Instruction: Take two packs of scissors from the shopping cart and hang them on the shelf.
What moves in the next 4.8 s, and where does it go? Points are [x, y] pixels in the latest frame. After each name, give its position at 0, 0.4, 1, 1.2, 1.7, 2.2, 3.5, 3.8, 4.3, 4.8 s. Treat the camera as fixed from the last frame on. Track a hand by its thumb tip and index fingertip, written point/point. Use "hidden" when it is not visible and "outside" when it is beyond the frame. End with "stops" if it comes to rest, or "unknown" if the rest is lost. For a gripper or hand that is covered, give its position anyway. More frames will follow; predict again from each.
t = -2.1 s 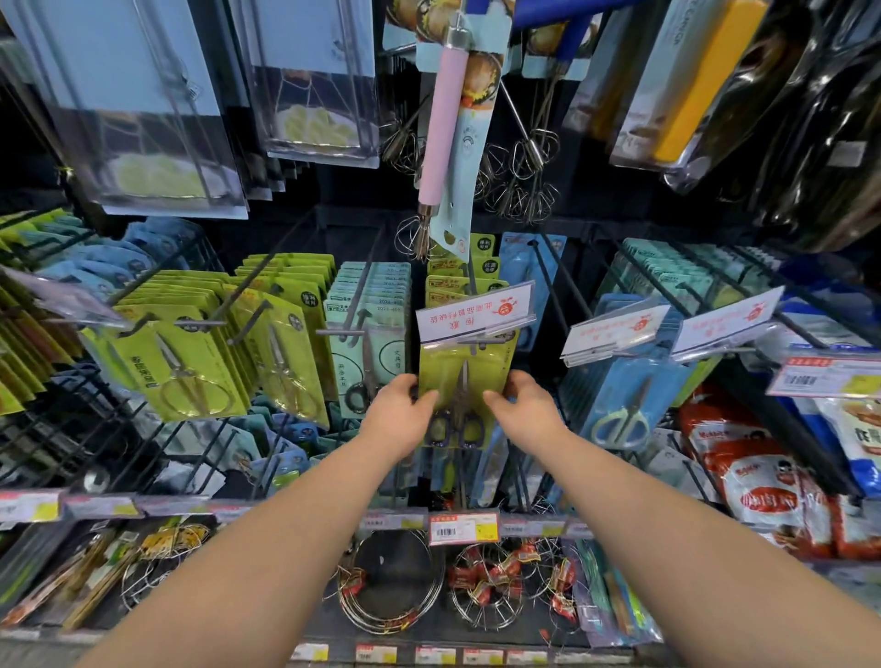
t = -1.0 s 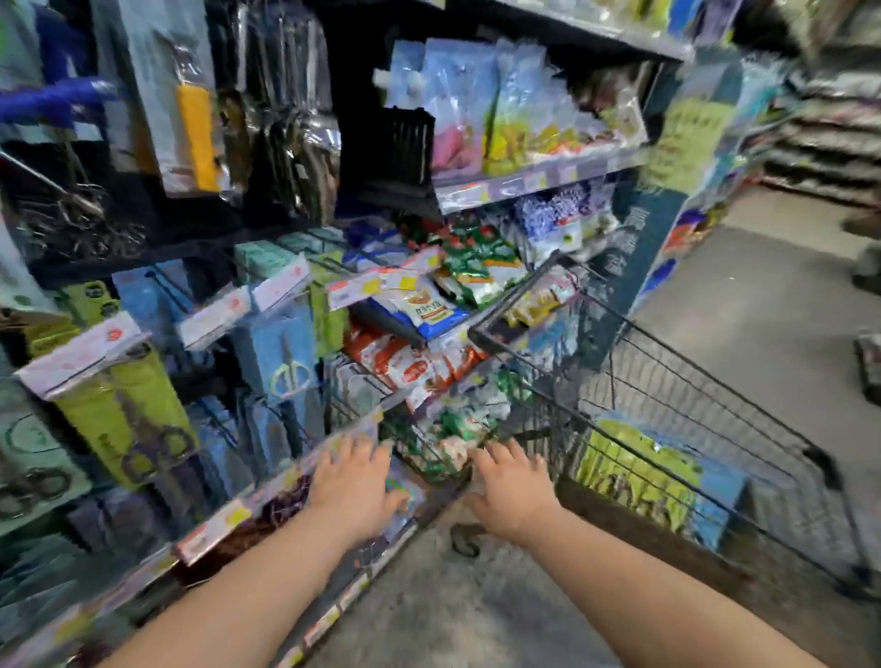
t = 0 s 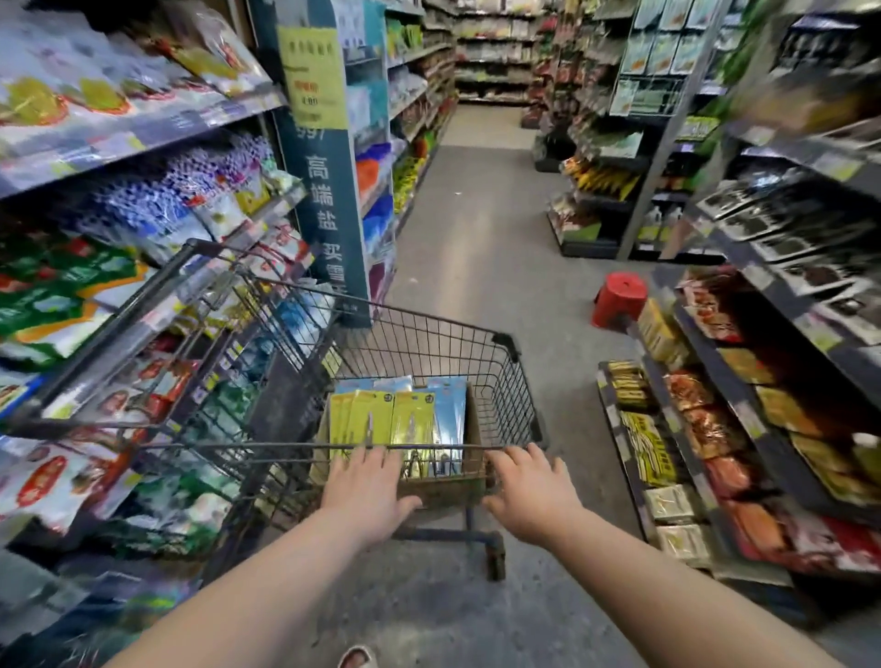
green scissors pack: [369, 427] [369, 427] [369, 427] [369, 427] [369, 427] [371, 439] [329, 361] [307, 334] [267, 374] [54, 651]
green scissors pack: [412, 434] [412, 434] [412, 434] [412, 434] [412, 434] [414, 435] [399, 349] [377, 325] [353, 342] [216, 502]
left hand: [422, 490]/[400, 441] [382, 407]/[372, 376] [363, 396]/[354, 378] [359, 406]/[347, 393] [362, 431]/[349, 420] [357, 436]/[342, 434] [315, 353]/[318, 364] [286, 325]/[290, 330] [238, 375]/[244, 378] outside
right hand: [481, 489]/[489, 444] [445, 412]/[457, 387] [420, 399]/[429, 385] [419, 402]/[426, 394] [416, 431]/[427, 427] [421, 437]/[437, 435] [410, 341]/[410, 348] [389, 311]/[395, 318] [362, 324]/[360, 328] [218, 464]/[215, 474]

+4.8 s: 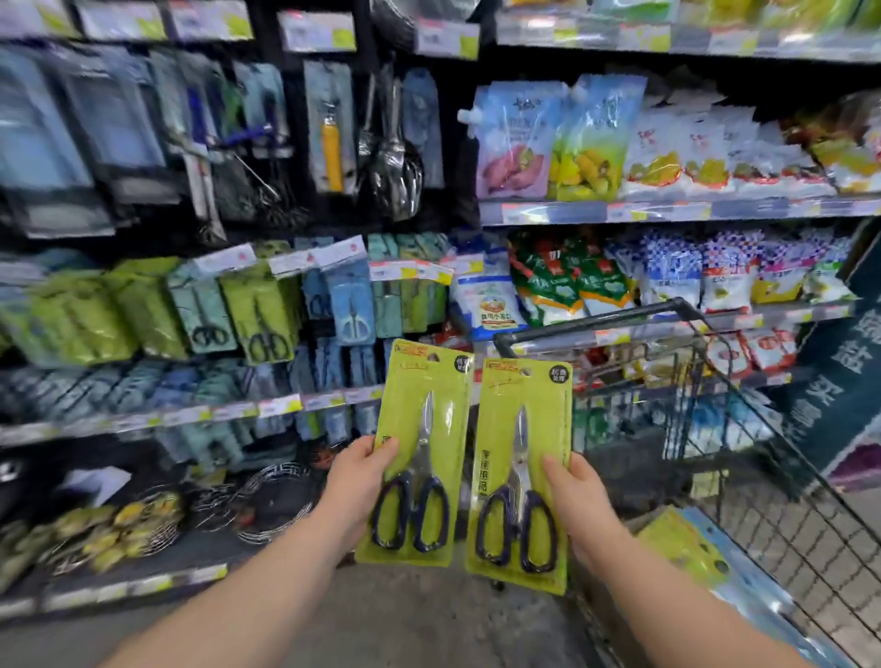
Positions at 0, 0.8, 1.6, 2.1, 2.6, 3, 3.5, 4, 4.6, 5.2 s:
green scissors pack: [418, 453] [107, 408] [189, 362] [196, 349] [199, 347] [212, 349] [233, 336] [252, 326] [254, 314] [238, 305]
green scissors pack: [520, 474] [213, 404] [249, 342] [253, 327] [262, 315] [235, 285] hidden hidden hidden hidden
left hand: [398, 438]/[404, 446] [84, 400]/[95, 405] [169, 357]/[166, 365] [181, 358]/[183, 357] [183, 356]/[194, 356] [200, 361]/[205, 358] [218, 336]/[228, 341] [235, 325]/[235, 329] [237, 319]/[233, 321] [221, 361]/[219, 331]
right hand: [542, 455]/[535, 458] [226, 381]/[265, 375] [260, 331]/[280, 335] [266, 324]/[267, 329] [270, 316]/[284, 318] [229, 351]/[228, 347] [250, 330]/[258, 339] [267, 321]/[270, 322] [270, 324]/[287, 313] [243, 361]/[267, 336]

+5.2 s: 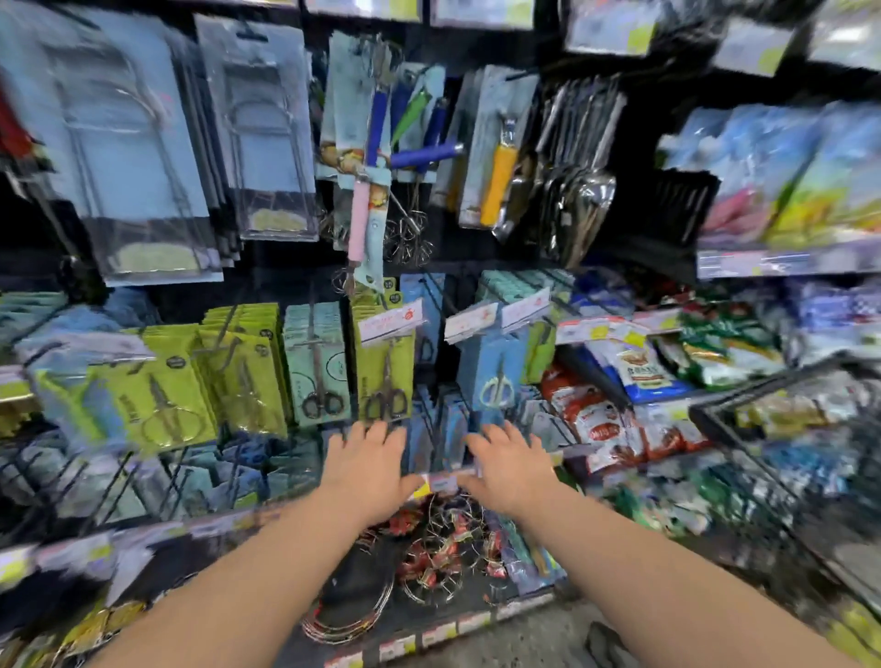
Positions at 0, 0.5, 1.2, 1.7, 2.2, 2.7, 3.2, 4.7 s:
green scissors pack: hidden hidden hidden hidden hidden hidden [870, 631] outside
left hand: [425, 470]/[401, 419] [685, 615]/[655, 523] outside outside outside outside outside/[855, 641] outside
right hand: [456, 470]/[466, 427] [744, 651]/[767, 596] outside outside outside outside outside outside

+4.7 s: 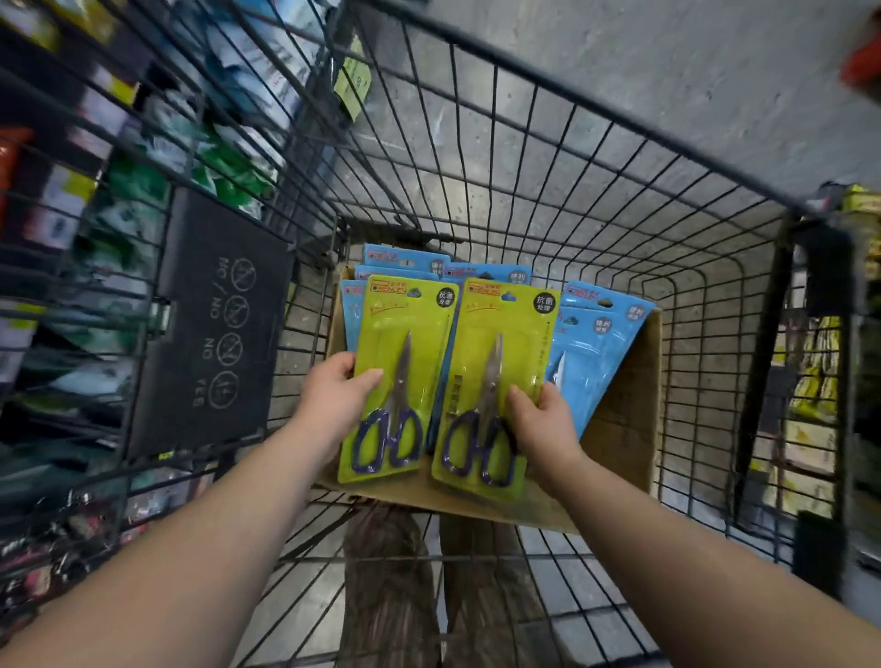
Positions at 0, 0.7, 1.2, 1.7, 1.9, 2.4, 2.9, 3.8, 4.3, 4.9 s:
green scissors pack: [399, 379] [163, 452] outside hidden hidden hidden hidden hidden hidden hidden
green scissors pack: [494, 386] [425, 456] outside hidden hidden hidden hidden hidden hidden hidden
left hand: [378, 368]/[380, 357] [115, 366]/[145, 381] unknown
right hand: [510, 385]/[507, 388] [494, 382]/[474, 368] outside/[407, 473] unknown

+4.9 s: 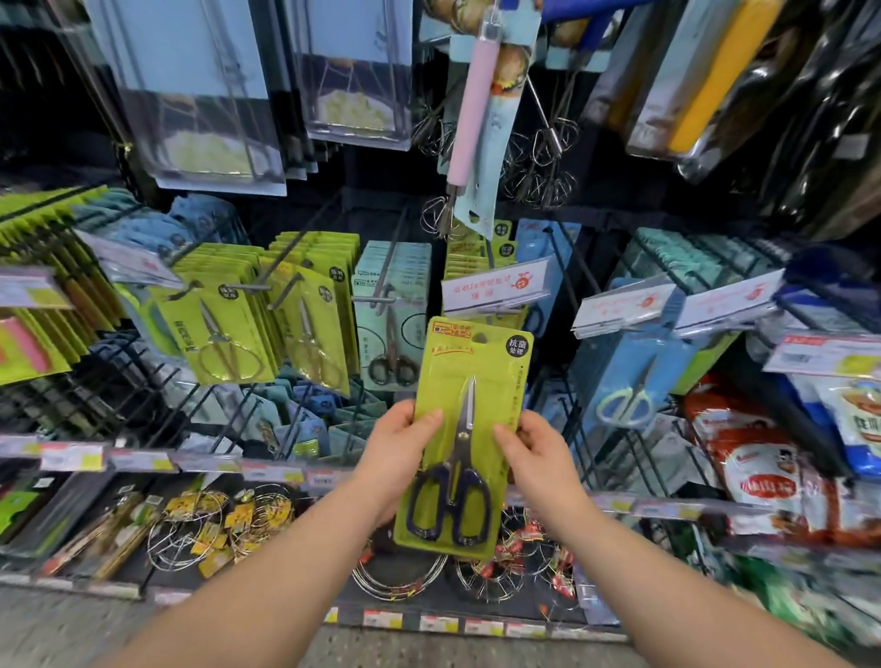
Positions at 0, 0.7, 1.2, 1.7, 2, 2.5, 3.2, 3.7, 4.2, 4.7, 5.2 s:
green scissors pack: [464, 437] [483, 406] [478, 374] [473, 358] stops
left hand: [437, 407]/[446, 410] [447, 367]/[451, 375] [448, 346]/[439, 355] [454, 408]/[442, 355] [483, 470]/[472, 397] outside/[728, 575] unknown
right hand: [492, 424]/[485, 422] [509, 385]/[512, 402] [500, 359]/[506, 370] [513, 423]/[525, 375] [556, 504]/[575, 445] outside unknown

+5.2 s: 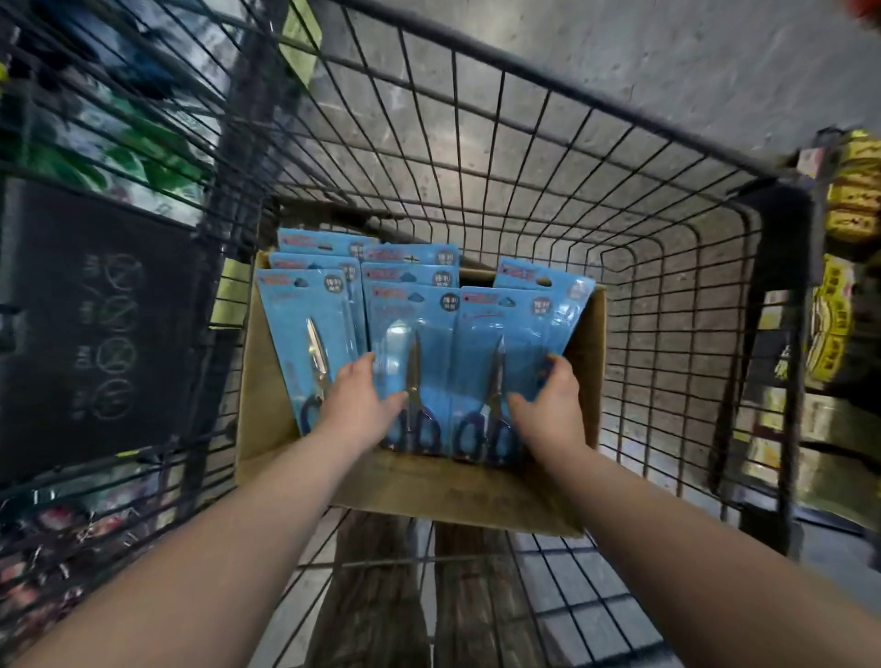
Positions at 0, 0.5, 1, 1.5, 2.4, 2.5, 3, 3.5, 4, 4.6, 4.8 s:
blue scissors pack: [412, 369] [415, 368] [411, 378] [348, 390] outside hidden hidden hidden hidden hidden hidden
left hand: [405, 388]/[368, 347] [403, 363]/[373, 339] [393, 371]/[391, 362] [315, 367]/[324, 368] unknown
right hand: [510, 389]/[546, 350] [517, 392]/[534, 376] [518, 401]/[522, 385] [510, 372]/[508, 367] outside/[28, 562] unknown

